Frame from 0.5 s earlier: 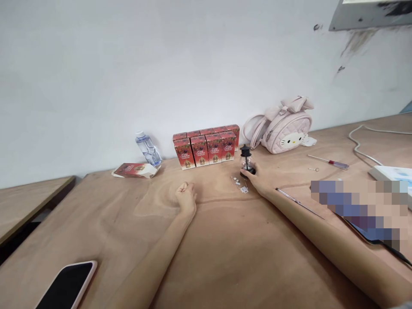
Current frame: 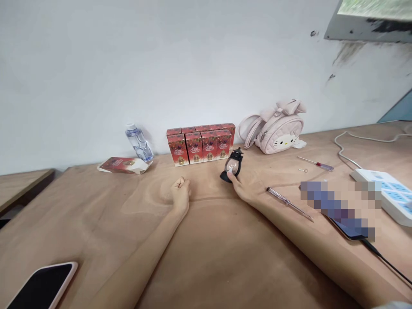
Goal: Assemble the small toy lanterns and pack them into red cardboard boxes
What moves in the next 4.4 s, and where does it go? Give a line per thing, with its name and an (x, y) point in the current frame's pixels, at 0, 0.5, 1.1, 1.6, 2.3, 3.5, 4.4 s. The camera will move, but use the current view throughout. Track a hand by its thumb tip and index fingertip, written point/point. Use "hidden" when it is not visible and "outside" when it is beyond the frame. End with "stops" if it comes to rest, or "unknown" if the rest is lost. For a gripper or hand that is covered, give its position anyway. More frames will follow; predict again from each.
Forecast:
small black toy lantern: (232, 166) (221, 179) (232, 169) (235, 169) (229, 178) stops
right hand: (229, 171)/(225, 170) (218, 184)/(212, 184) (229, 173)/(226, 175) (232, 174)/(228, 178) (231, 170)/(223, 177) (233, 171)/(227, 172) (231, 170)/(227, 173)

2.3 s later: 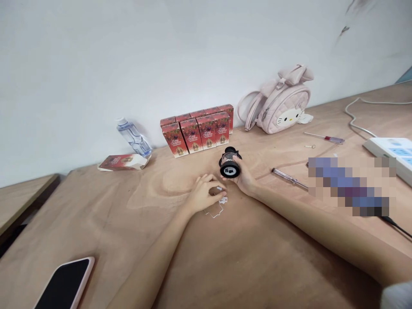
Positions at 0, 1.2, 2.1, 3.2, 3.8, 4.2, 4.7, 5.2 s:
silver button battery: hidden hidden (208, 181) (194, 182) hidden hidden hidden hidden
left hand: (225, 194)/(226, 192) (225, 191)/(223, 192) (210, 173)/(209, 177) (197, 167)/(196, 169) (198, 169)/(196, 170) (198, 177)/(196, 169) (198, 184)/(196, 171) (198, 184)/(196, 170)

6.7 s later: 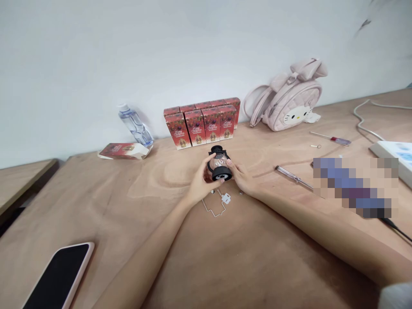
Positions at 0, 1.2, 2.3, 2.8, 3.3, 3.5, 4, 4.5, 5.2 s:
small black toy lantern: (219, 164) (202, 166) (212, 171) (212, 171) (212, 171) (212, 171) (213, 172) (210, 170) (195, 162)
silver button battery: (241, 192) (241, 192) (241, 192) (235, 205) (232, 197) (232, 192) (229, 179) (227, 167) (217, 154)
left hand: (225, 180)/(216, 155) (205, 170)/(197, 156) (211, 178)/(209, 163) (210, 177)/(208, 163) (210, 177)/(209, 163) (210, 177)/(209, 163) (210, 177)/(209, 163) (210, 177)/(207, 162) (204, 167)/(191, 157)
right hand: (227, 160)/(215, 168) (242, 186)/(235, 187) (237, 199)/(226, 191) (241, 207)/(229, 199) (238, 195)/(235, 196) (237, 191)/(235, 190) (237, 187)/(238, 189) (229, 166)/(231, 171) (218, 156)/(216, 154)

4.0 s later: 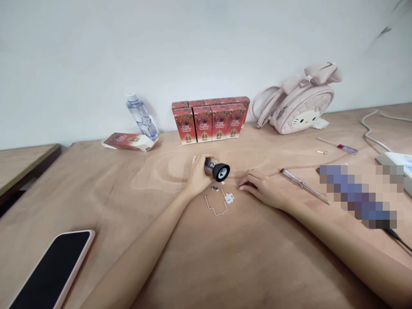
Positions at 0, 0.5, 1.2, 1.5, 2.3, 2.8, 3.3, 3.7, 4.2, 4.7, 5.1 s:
small black toy lantern: (217, 169) (214, 168) (200, 158) (202, 159) (207, 162) (201, 159) (197, 158) (202, 160) (209, 163) (212, 166) (205, 160)
silver button battery: (237, 177) (235, 165) (227, 151) (225, 158) (217, 161) hidden hidden hidden hidden hidden hidden
silver button battery: (213, 188) (213, 188) (213, 188) (213, 188) (213, 188) (213, 188) (212, 189) (215, 180) (218, 169) (217, 166) hidden
left hand: (213, 175)/(214, 160) (214, 174)/(212, 158) (208, 164)/(196, 153) (205, 165)/(196, 153) (208, 168)/(202, 154) (209, 163)/(197, 152) (206, 160)/(193, 153) (209, 163)/(198, 152) (213, 169)/(206, 155) (217, 171)/(211, 156) (212, 165)/(201, 153)
right hand: (241, 186)/(241, 188) (234, 164)/(235, 170) (224, 153)/(221, 152) (222, 159)/(221, 161) (216, 163)/(215, 165) (214, 171)/(215, 173) (211, 191)/(210, 189) (207, 181)/(208, 182) (219, 170)/(218, 169) (220, 165)/(219, 165) (214, 179)/(215, 181)

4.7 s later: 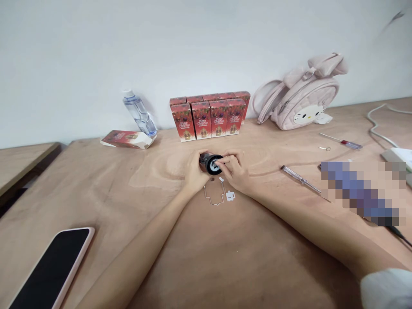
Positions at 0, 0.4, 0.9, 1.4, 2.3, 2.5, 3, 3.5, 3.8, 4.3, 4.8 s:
small black toy lantern: (210, 163) (204, 157) (201, 157) (202, 157) (210, 163) (210, 163) (202, 156) (201, 155) (201, 156) (202, 157) (205, 158)
white plastic battery cover: (230, 196) (230, 196) (230, 196) (230, 196) (230, 196) (230, 196) (230, 196) (230, 196) (224, 199) (226, 184) (210, 159)
silver button battery: (212, 179) (212, 179) (210, 179) (213, 173) (218, 162) (216, 163) hidden hidden hidden hidden hidden
left hand: (216, 168)/(209, 153) (211, 163)/(200, 150) (210, 161)/(196, 150) (209, 162)/(197, 150) (214, 167)/(207, 154) (212, 166)/(207, 153) (211, 161)/(197, 150) (208, 160)/(196, 151) (209, 161)/(196, 151) (209, 162)/(197, 151) (210, 164)/(200, 151)
right hand: (218, 162)/(217, 163) (212, 176)/(214, 178) (215, 181)/(207, 185) (209, 178)/(206, 181) (221, 162)/(222, 165) (219, 161)/(218, 164) (221, 165)/(217, 155) (223, 182)/(219, 177) (229, 199)/(224, 186) (228, 185)/(231, 183) (217, 165)/(208, 166)

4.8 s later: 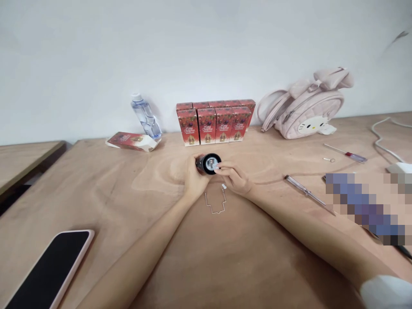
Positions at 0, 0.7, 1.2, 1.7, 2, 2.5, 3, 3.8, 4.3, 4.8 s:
right hand: (221, 172)/(213, 173) (217, 174)/(215, 176) (217, 175)/(219, 179) (219, 173)/(218, 176) (218, 171)/(217, 172) (219, 173)/(218, 173) (221, 174)/(216, 177) (219, 172)/(218, 174) stops

